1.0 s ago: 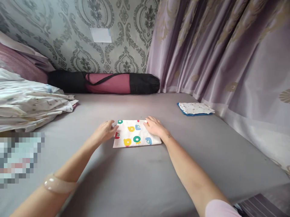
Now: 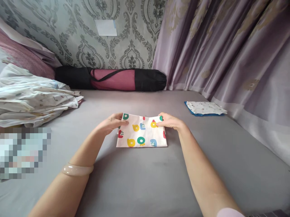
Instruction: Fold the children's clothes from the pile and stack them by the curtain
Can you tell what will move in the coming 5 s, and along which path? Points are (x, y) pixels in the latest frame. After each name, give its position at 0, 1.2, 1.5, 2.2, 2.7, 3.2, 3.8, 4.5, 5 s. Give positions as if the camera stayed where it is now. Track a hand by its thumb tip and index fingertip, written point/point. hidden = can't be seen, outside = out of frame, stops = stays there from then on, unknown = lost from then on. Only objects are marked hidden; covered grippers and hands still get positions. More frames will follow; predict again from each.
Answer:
white garment with colorful letter print: (142, 131) (140, 131) (140, 130) (140, 130) (140, 130) (140, 130) (140, 131) (142, 131) (176, 118)
left hand: (130, 123)/(128, 120) (132, 119)/(137, 116) (136, 127)/(135, 119) (117, 114)/(119, 113) (112, 114)/(117, 115) (113, 115)/(116, 115) (122, 121)/(120, 126) (133, 124)/(129, 121) (166, 101)/(165, 99)
right hand: (155, 127)/(157, 120) (147, 117)/(146, 109) (139, 127)/(141, 118) (147, 123)/(151, 116) (131, 126)/(131, 119) (118, 129)/(120, 121) (162, 121)/(161, 122) (158, 133)/(158, 131) (178, 135)/(175, 130)

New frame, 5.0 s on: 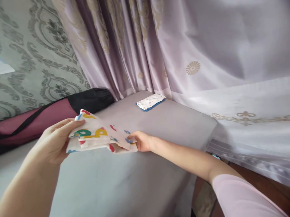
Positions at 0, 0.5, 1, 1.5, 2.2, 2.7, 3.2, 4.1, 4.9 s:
white garment with colorful letter print: (101, 135) (143, 116) (151, 102) (149, 99) (148, 102) stops
left hand: (86, 124)/(86, 122) (130, 110)/(129, 108) (142, 102)/(141, 100) (142, 103)/(141, 101) (101, 134)/(101, 131) (101, 133)/(96, 130) (101, 132)/(97, 129) (101, 131)/(98, 128) (88, 141)/(93, 137)
right hand: (128, 140)/(125, 138) (161, 114)/(159, 110) (163, 98)/(161, 95) (160, 93)/(157, 91) (151, 96)/(152, 96) (146, 95)/(148, 94) (142, 100)/(143, 100) (128, 111)/(129, 108) (104, 144)/(105, 137)

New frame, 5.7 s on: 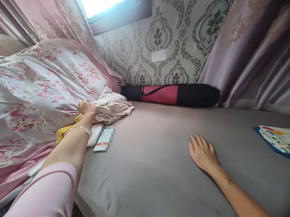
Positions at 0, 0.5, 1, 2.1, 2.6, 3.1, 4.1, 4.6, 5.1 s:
white buttoned baby shirt with small prints: hidden hidden hidden hidden (122, 118) (122, 118) (118, 116) (135, 119) (159, 124)
crumpled white garment with pale blue marks: (110, 98) (110, 98) (105, 97) (106, 98) (121, 90) (120, 83) (109, 98) stops
left hand: (91, 104)/(88, 102) (91, 105)/(87, 105) (95, 92)/(93, 90) (99, 97)/(95, 96) (115, 76)/(113, 74) (116, 73)/(113, 68) (127, 119)/(129, 118) unknown
right hand: (191, 144)/(192, 137) (191, 144)/(192, 137) (192, 144)/(192, 137) (191, 144)/(192, 137) (192, 144)/(191, 137) (191, 144)/(191, 137) (191, 144)/(191, 137) (190, 145)/(191, 138) (181, 147)/(185, 130)

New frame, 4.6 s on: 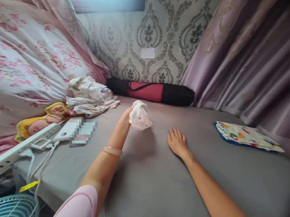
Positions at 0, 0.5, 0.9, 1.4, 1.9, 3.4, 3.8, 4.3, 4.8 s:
white buttoned baby shirt with small prints: (121, 112) (143, 117) (166, 122) (168, 123) (165, 143) (158, 145) (158, 146) (161, 140) (160, 139)
right hand: (169, 136)/(170, 130) (161, 136)/(165, 123) (168, 130)/(165, 132) (192, 119)/(186, 119) (188, 126)/(189, 135) (181, 141)/(180, 142) (179, 144)/(179, 143) (188, 133)/(186, 134) (181, 124)/(180, 125)

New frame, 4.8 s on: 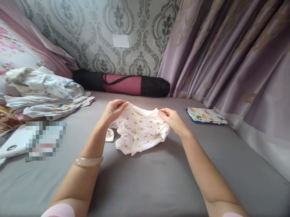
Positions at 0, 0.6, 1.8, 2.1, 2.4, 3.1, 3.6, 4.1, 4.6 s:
white buttoned baby shirt with small prints: (140, 129) (146, 106) (148, 105) (144, 113) (141, 112) (149, 104) (142, 160) (144, 148) (141, 132)
left hand: (129, 104)/(127, 106) (111, 76)/(114, 71) (134, 86)/(131, 88) (134, 82)/(135, 85) (133, 82)/(132, 85) (124, 79)/(126, 75) (124, 89)/(125, 90) (134, 117)/(133, 119) (132, 109)/(133, 110)
right hand: (158, 113)/(158, 114) (181, 81)/(176, 82) (165, 94)/(165, 94) (166, 97)/(163, 97) (166, 87)/(166, 89) (184, 82)/(180, 83) (185, 98)/(180, 101) (158, 121)/(158, 123) (155, 112)/(156, 113)

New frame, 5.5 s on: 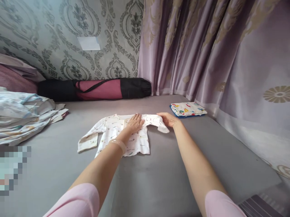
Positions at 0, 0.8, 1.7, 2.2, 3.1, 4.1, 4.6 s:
left hand: (143, 121)/(142, 116) (147, 124)/(143, 116) (153, 127)/(152, 127) (153, 127)/(153, 127) (153, 130)/(158, 129) (143, 128)/(138, 121) (144, 129)/(138, 121)
right hand: (157, 116)/(158, 118) (172, 122)/(171, 120) (173, 125)/(172, 124) (172, 117)/(170, 117) (177, 120)/(174, 118) (141, 120)/(146, 116) (168, 124)/(170, 119)

